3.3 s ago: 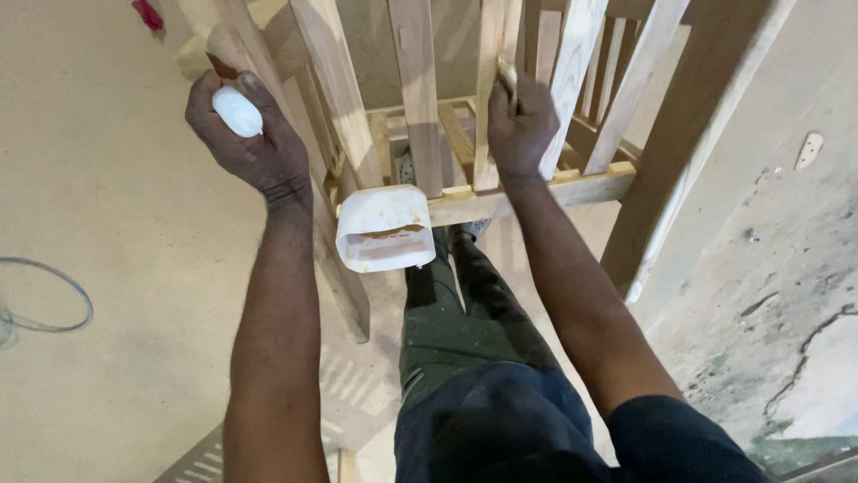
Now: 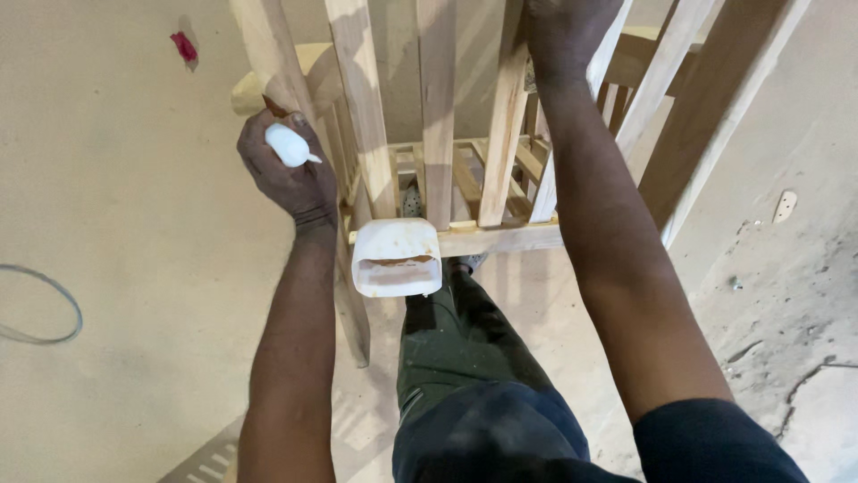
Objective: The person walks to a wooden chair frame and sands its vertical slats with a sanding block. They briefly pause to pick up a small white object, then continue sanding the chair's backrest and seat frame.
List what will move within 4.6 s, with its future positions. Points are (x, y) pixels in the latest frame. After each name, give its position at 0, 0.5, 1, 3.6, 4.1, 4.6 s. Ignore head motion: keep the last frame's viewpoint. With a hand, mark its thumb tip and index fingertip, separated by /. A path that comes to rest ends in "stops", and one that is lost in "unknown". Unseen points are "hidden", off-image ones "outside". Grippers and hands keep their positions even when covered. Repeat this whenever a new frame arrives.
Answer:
left hand: (287, 59)/(239, 55) (288, 57)/(239, 53) (289, 70)/(242, 64) (278, 67)/(235, 68) (279, 70)/(237, 69) (286, 76)/(247, 80)

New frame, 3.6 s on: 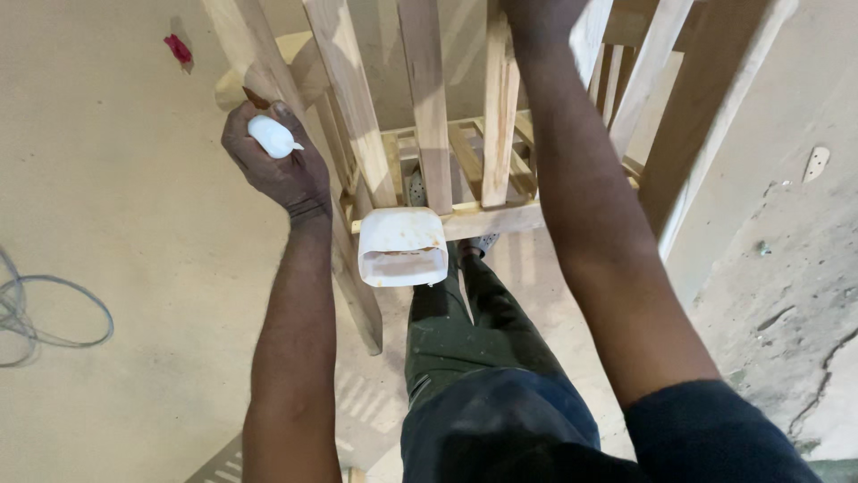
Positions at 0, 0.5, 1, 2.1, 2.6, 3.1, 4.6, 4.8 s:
folded sandpaper: hidden hidden outside outside (524, 189) outside outside outside
left hand: (264, 57)/(220, 61) (265, 60)/(223, 62) (273, 66)/(235, 74) (279, 77)/(244, 84) (281, 97)/(249, 102) (278, 86)/(244, 92) (276, 73)/(236, 73) (277, 74)/(235, 74)

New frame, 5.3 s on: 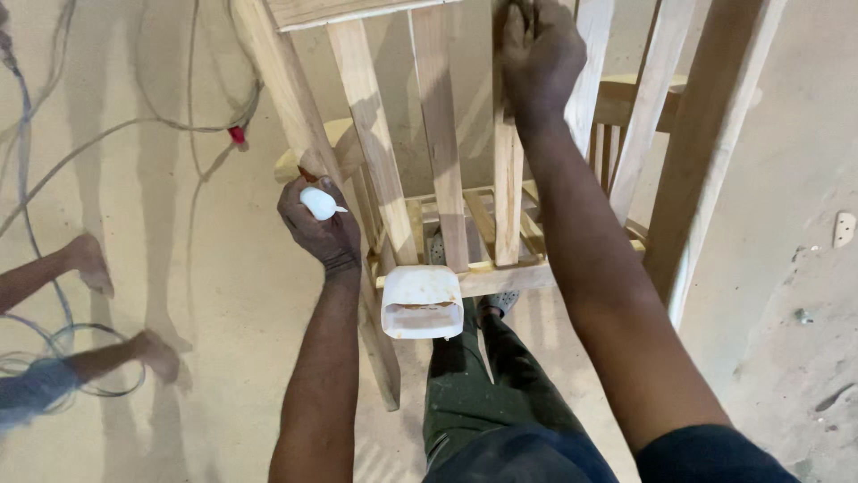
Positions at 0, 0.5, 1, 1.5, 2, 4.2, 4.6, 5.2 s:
folded sandpaper: (527, 13) (517, 113) (518, 163) (517, 215) (514, 246) hidden hidden (518, 209)
right hand: outside (507, 84)/(515, 80) (508, 145)/(517, 148) (509, 201)/(515, 193) (504, 222)/(512, 214) unknown

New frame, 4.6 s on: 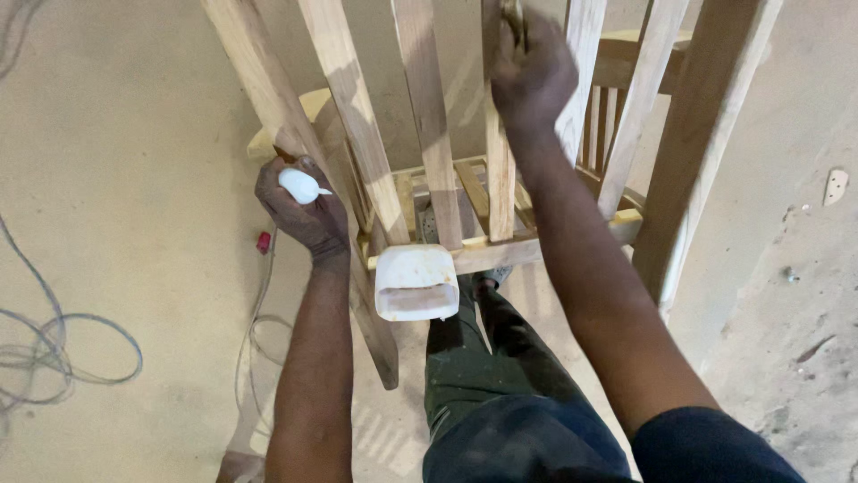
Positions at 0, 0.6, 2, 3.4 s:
folded sandpaper: hidden (515, 182) (515, 127) (519, 9)

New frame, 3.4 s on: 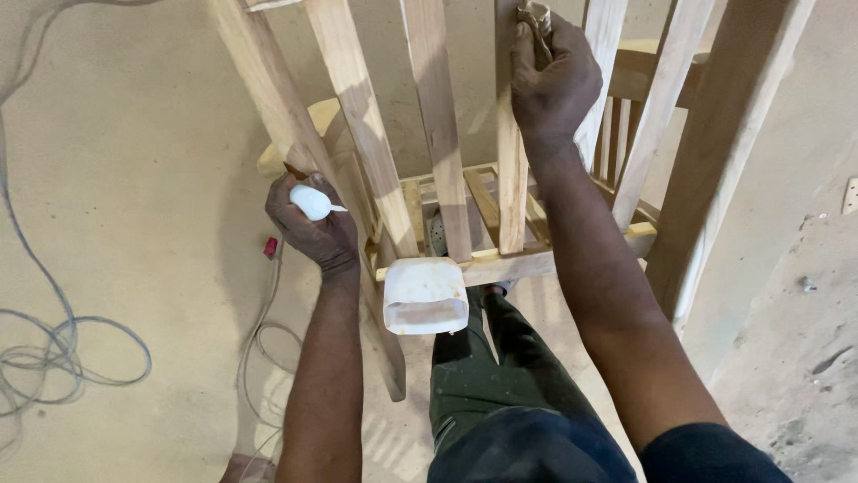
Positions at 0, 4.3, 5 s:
folded sandpaper: (535, 27) outside (550, 244)
right hand: (523, 5)/outside outside (532, 228)/(542, 222)

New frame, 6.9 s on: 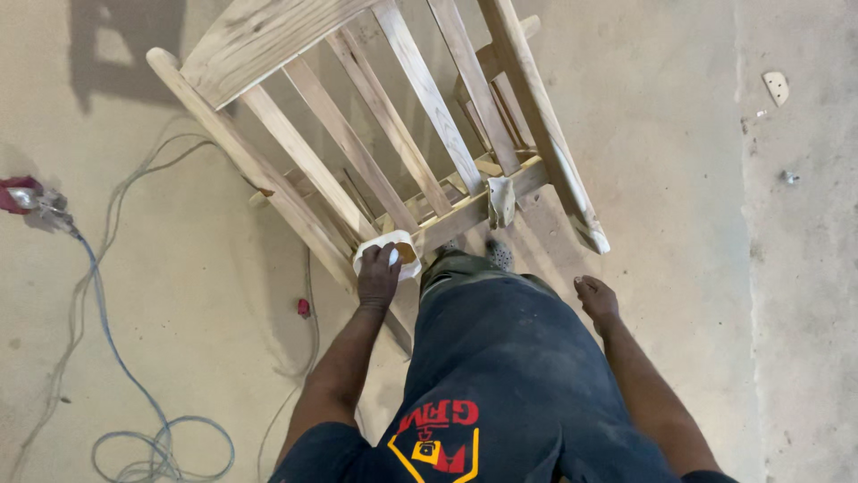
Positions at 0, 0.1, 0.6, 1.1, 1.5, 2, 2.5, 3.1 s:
small white glue bottle: (391, 256) (392, 256) (397, 257) (397, 258) (415, 243) stops
left hand: (407, 247)/(396, 227) (407, 250)/(399, 231) (413, 259)/(400, 236) (422, 280)/(407, 248) (418, 261)/(418, 253) (437, 260)/(432, 239) (482, 270)/(481, 251) (662, 262)/(659, 244)
right hand: (567, 269)/(572, 272) (567, 268)/(569, 273) (567, 273)/(573, 276) (566, 271)/(576, 272) (563, 281)/(567, 284) (569, 288)/(577, 290) (603, 308)/(601, 313) (758, 313)/(748, 321)

